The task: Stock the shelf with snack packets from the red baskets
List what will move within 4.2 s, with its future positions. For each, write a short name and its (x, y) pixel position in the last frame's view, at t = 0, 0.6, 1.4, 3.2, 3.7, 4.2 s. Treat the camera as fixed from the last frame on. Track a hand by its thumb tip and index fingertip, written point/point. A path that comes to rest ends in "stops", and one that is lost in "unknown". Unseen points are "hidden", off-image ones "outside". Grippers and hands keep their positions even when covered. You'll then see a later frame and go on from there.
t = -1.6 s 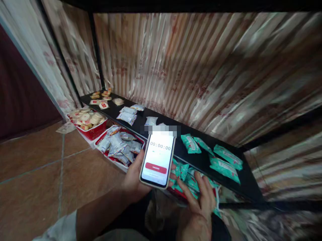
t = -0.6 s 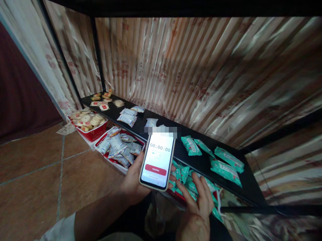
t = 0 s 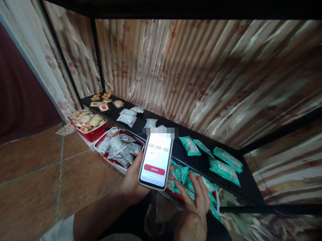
smartphone: (156, 161) (158, 157) (168, 151) (198, 160) (199, 160) (201, 160)
teal snack packet: (228, 159) (228, 159) (228, 159) (242, 163) (239, 162) (237, 162)
teal snack packet: (224, 172) (224, 172) (216, 161) (229, 162) stops
left hand: (142, 151)/(166, 155) (146, 149)/(168, 154) (161, 145)/(173, 148) (193, 154)/(200, 156) (193, 153)/(203, 155) (196, 154)/(205, 156)
right hand: (189, 214)/(174, 181) (193, 188)/(194, 175) (213, 164)/(217, 158) (241, 169)/(242, 167) unknown

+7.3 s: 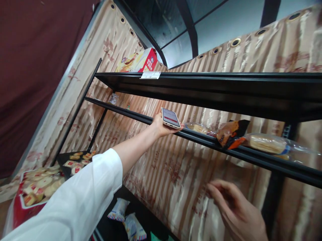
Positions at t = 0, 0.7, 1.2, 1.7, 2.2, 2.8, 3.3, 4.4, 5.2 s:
smartphone: (171, 118) (168, 121) (164, 120) (164, 120) (164, 120) (164, 119) (164, 119) (163, 119) (158, 118)
left hand: (166, 115)/(179, 116) (164, 115)/(173, 115) (159, 117)/(170, 117) (160, 116)/(170, 117) (158, 113)/(169, 116) (159, 110)/(166, 116) (157, 109)/(165, 116) (156, 112)/(161, 118) (154, 117)/(159, 118)
right hand: (208, 191)/(208, 188) (176, 123)/(178, 131) (169, 127)/(173, 132) (168, 127)/(171, 130) (167, 123)/(172, 127) (167, 121)/(172, 125) (167, 122)/(170, 124) (171, 122)/(170, 122) (166, 125)/(165, 123)

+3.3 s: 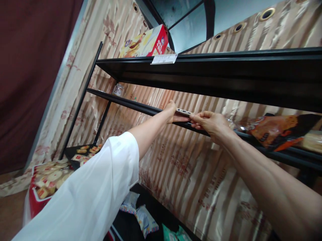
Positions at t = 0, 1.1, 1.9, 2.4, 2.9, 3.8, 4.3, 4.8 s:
smartphone: (183, 112) (183, 113) (177, 111) (177, 112) (177, 112) (176, 111) (177, 113) hidden
left hand: (173, 100)/(182, 108) (174, 105)/(180, 111) (170, 110)/(176, 111) (171, 110)/(177, 110) (171, 107)/(174, 107) (169, 102)/(173, 108) unknown
right hand: (188, 116)/(193, 119) (192, 116)/(192, 116) (186, 120)/(186, 118) (185, 119)/(185, 118) (186, 116)/(185, 115) (185, 114)/(183, 115) (191, 126)/(187, 130) (213, 194)/(209, 192)

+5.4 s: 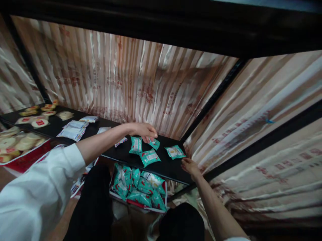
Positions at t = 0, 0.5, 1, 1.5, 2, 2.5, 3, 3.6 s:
teal snack packet: (175, 152) (175, 150) (175, 149) (179, 141) (179, 138) (181, 137) (181, 136) (179, 139)
left hand: (158, 139)/(157, 141) (163, 153)/(162, 154) (169, 147)/(167, 145) (177, 143)/(176, 143) (175, 142)/(176, 141) (177, 142)/(177, 141) (171, 138)/(172, 136) (143, 162)/(148, 156)

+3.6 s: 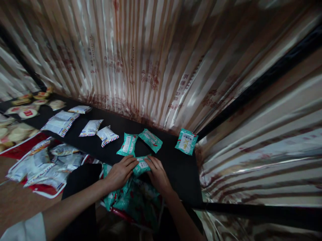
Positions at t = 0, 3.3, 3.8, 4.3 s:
teal snack packet: (187, 142) (184, 133) (184, 130) (184, 131)
teal snack packet: (142, 165) (191, 147) (189, 139) (191, 139)
left hand: (130, 171)/(139, 163) (184, 137)/(184, 136) (180, 135)/(181, 138) (185, 138)/(181, 136)
right hand: (150, 170)/(143, 159) (193, 151)/(195, 149) (194, 141)/(193, 141) (196, 142)/(198, 140)

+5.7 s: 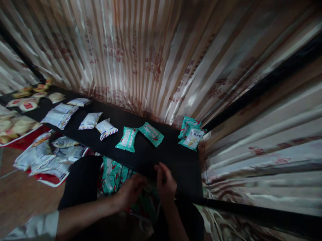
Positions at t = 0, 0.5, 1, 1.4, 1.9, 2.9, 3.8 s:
teal snack packet: hidden hidden hidden (146, 191) (144, 196) (151, 182) (195, 153)
left hand: (140, 186)/(147, 186) (133, 192)/(139, 187) (131, 194)/(135, 188) (131, 209)/(134, 195) (118, 214)/(130, 200) (133, 183)/(138, 175) (187, 155)/(187, 149)
right hand: (159, 171)/(159, 164) (153, 190)/(157, 186) (153, 195)/(150, 191) (149, 201)/(147, 201) (145, 212)/(142, 210) (156, 203)/(155, 198) (195, 162)/(201, 157)

